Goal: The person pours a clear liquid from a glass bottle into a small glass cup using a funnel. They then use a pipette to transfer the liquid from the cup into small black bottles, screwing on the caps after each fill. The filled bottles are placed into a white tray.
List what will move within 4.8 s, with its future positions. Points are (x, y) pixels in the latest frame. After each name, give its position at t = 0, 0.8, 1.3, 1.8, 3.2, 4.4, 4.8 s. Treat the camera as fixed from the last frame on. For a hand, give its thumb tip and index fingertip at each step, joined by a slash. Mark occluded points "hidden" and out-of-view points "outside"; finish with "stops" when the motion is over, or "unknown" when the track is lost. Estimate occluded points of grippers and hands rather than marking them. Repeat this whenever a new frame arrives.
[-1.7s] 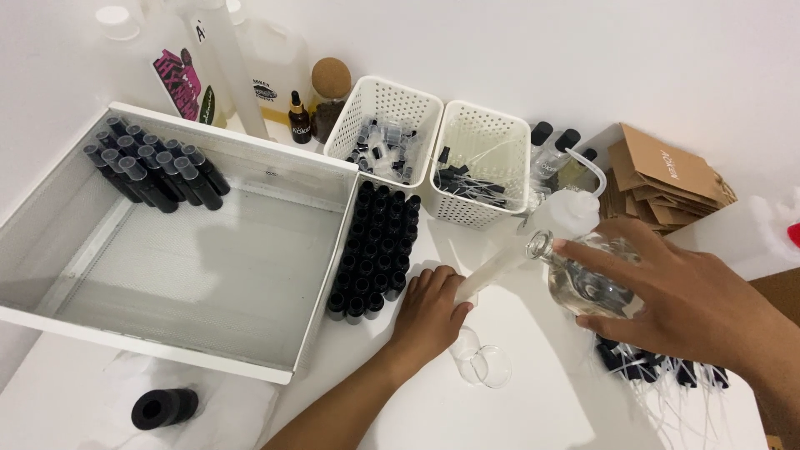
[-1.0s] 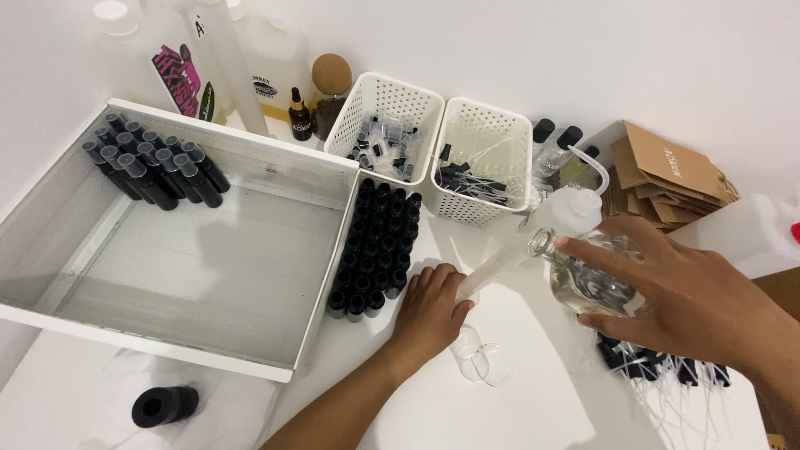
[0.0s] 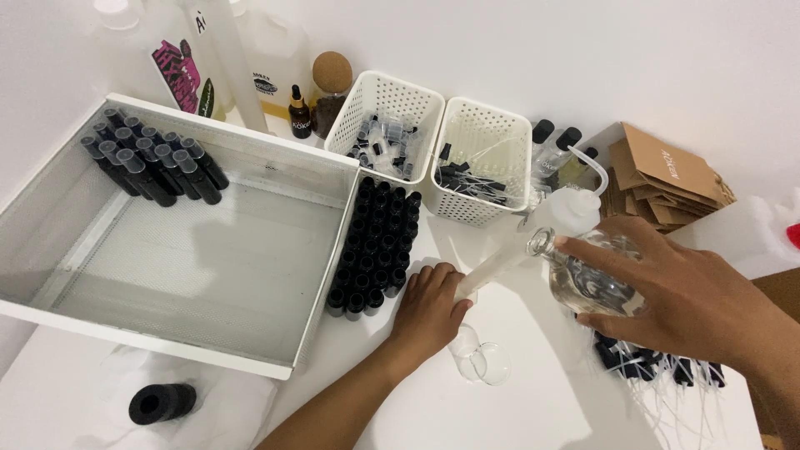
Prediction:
faceted clear glass bottle: (591, 274) (590, 273) (571, 282) (547, 295) (553, 292) stops
plastic squeeze wash bottle: (565, 215) (565, 215) (565, 215) (565, 215) (701, 206) (614, 363) (616, 364)
right hand: (590, 323)/(563, 239) (588, 323)/(563, 239) (568, 327)/(565, 249) (525, 330)/(563, 263) (709, 211)/(747, 186) (597, 375)/(623, 321) (599, 371)/(627, 321)

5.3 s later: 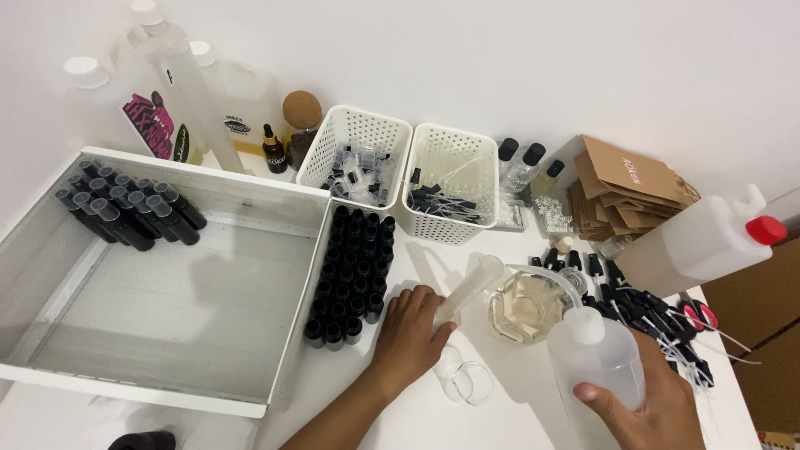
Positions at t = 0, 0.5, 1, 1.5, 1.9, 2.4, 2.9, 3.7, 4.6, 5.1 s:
plastic squeeze wash bottle: (595, 373) (598, 371) (593, 364) (590, 366) (592, 366) (592, 364) (604, 369) (572, 230) (519, 238) (519, 238)
left hand: (451, 326)/(443, 306) (452, 325)/(443, 304) (452, 325)/(442, 306) (451, 325)/(442, 304) (452, 326)/(442, 305) (452, 325)/(442, 306) (451, 325)/(441, 305) (452, 326)/(442, 301) (432, 322)/(431, 319) (478, 425)/(472, 361)
right hand: (584, 383)/(610, 333) (588, 384)/(613, 333) (582, 380)/(606, 328) (580, 381)/(604, 327) (580, 380)/(605, 326) (581, 378)/(605, 325) (601, 389)/(632, 329) (580, 239)/(601, 201) (701, 244)/(722, 242) (473, 303)/(490, 256)

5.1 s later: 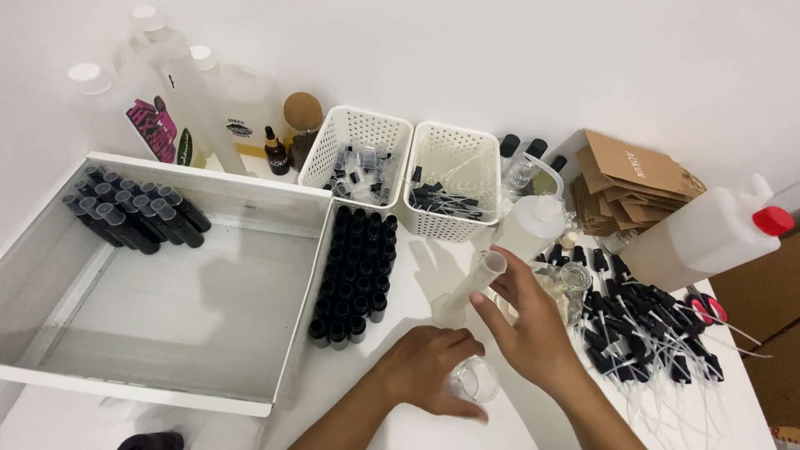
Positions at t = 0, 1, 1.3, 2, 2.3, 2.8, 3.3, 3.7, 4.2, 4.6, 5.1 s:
plastic graduated cylinder: (472, 285) (604, 373) (576, 369) (565, 366) (567, 365) (565, 362) (565, 360) (565, 359) stops
small glass beaker: (471, 379) (455, 332) (478, 353) (481, 359) stops
left hand: (484, 419)/(477, 356) (473, 351)/(455, 311) (491, 376)/(481, 325) (496, 391)/(480, 335) stops
right hand: (476, 297)/(492, 250) (618, 376)/(597, 348) (583, 376)/(558, 356) (555, 372)/(543, 353) (552, 371)/(545, 357) (548, 368)/(540, 357) (550, 366)/(548, 361) (551, 368)/(547, 359) (555, 365)/(554, 364) (558, 365)/(554, 353) (557, 364)/(554, 352)

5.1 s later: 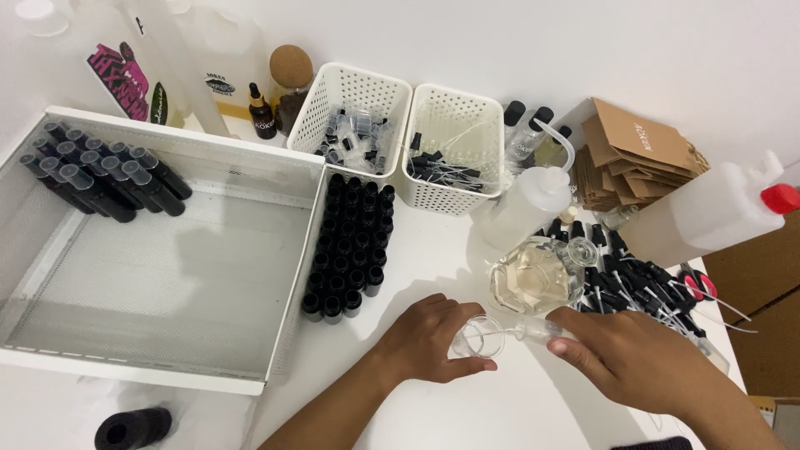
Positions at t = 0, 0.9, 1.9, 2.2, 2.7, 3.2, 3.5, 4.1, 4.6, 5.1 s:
plastic graduated cylinder: (566, 334) (560, 338) (563, 336) (565, 332) (544, 238) (490, 208) (473, 232) stops
left hand: (492, 369)/(479, 312) (493, 361)/(479, 311) (490, 359)/(478, 310) (485, 356)/(475, 308) (487, 373)/(479, 328) (486, 367)/(477, 323) (484, 364)/(479, 319) (485, 372)/(481, 311) (468, 331)/(469, 301) (463, 324)/(465, 300)
right hand: (557, 344)/(552, 332) (515, 349)/(542, 340) (525, 351)/(537, 335) (540, 351)/(540, 335) (549, 242)/(589, 176) (493, 208)/(501, 167) (482, 225)/(489, 195) (585, 293)/(580, 293) (457, 371)/(483, 309) (482, 356)/(500, 317)

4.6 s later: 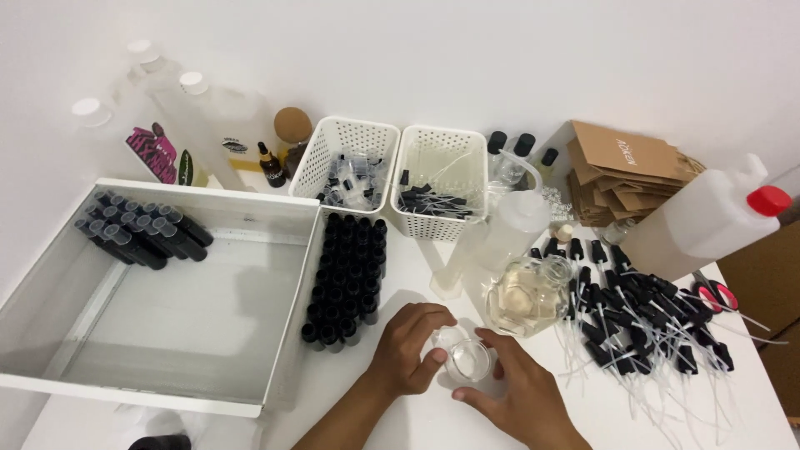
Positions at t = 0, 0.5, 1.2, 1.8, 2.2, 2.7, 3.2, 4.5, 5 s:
small glass beaker: (466, 359) (487, 358) (495, 362) (491, 367) (493, 363) (498, 359) (502, 355) (492, 348) (488, 344)
small black bottle: (350, 333) (350, 333) (348, 331) (358, 344) (402, 386) (412, 359) (419, 328) (457, 361) (457, 358)
left hand: (443, 353)/(452, 324) (442, 347)/(449, 323) (349, 341)/(346, 322) (357, 357)/(359, 351) (395, 390)/(394, 383) (426, 365)/(428, 360) (421, 344)/(424, 325) (440, 372)/(447, 340) (439, 370)/(447, 338)
right hand: (456, 396)/(479, 333) (479, 380)/(496, 340) (486, 385)/(499, 344) (482, 389)/(492, 348) (485, 387)/(496, 345) (489, 380)/(500, 341) (490, 377)/(498, 342) (505, 368)/(493, 321) (499, 359)/(482, 318)

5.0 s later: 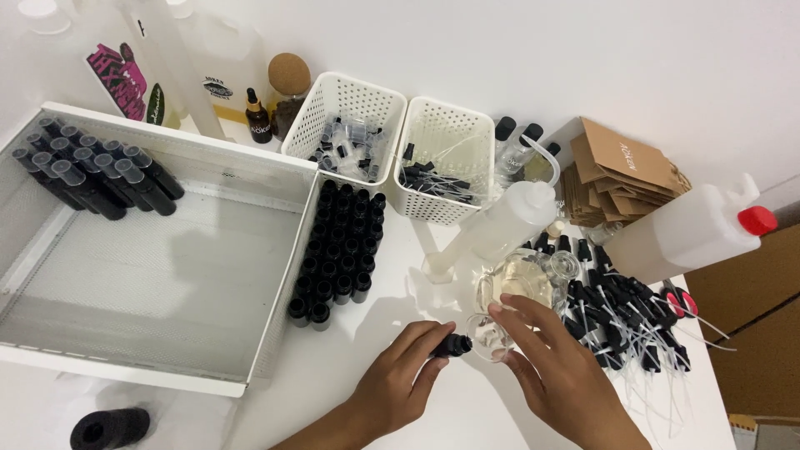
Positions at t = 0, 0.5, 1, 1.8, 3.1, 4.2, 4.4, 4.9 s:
small glass beaker: (495, 336) (490, 334) (488, 334) (487, 333) (484, 330) (486, 328) (484, 328) (525, 321)
right hand: (503, 352)/(494, 310) (508, 347)/(490, 310) (507, 346)/(488, 309) (505, 343)/(485, 309) (506, 341)/(478, 308) (552, 343)/(458, 313) (518, 331)/(453, 314) (522, 341)/(543, 295)

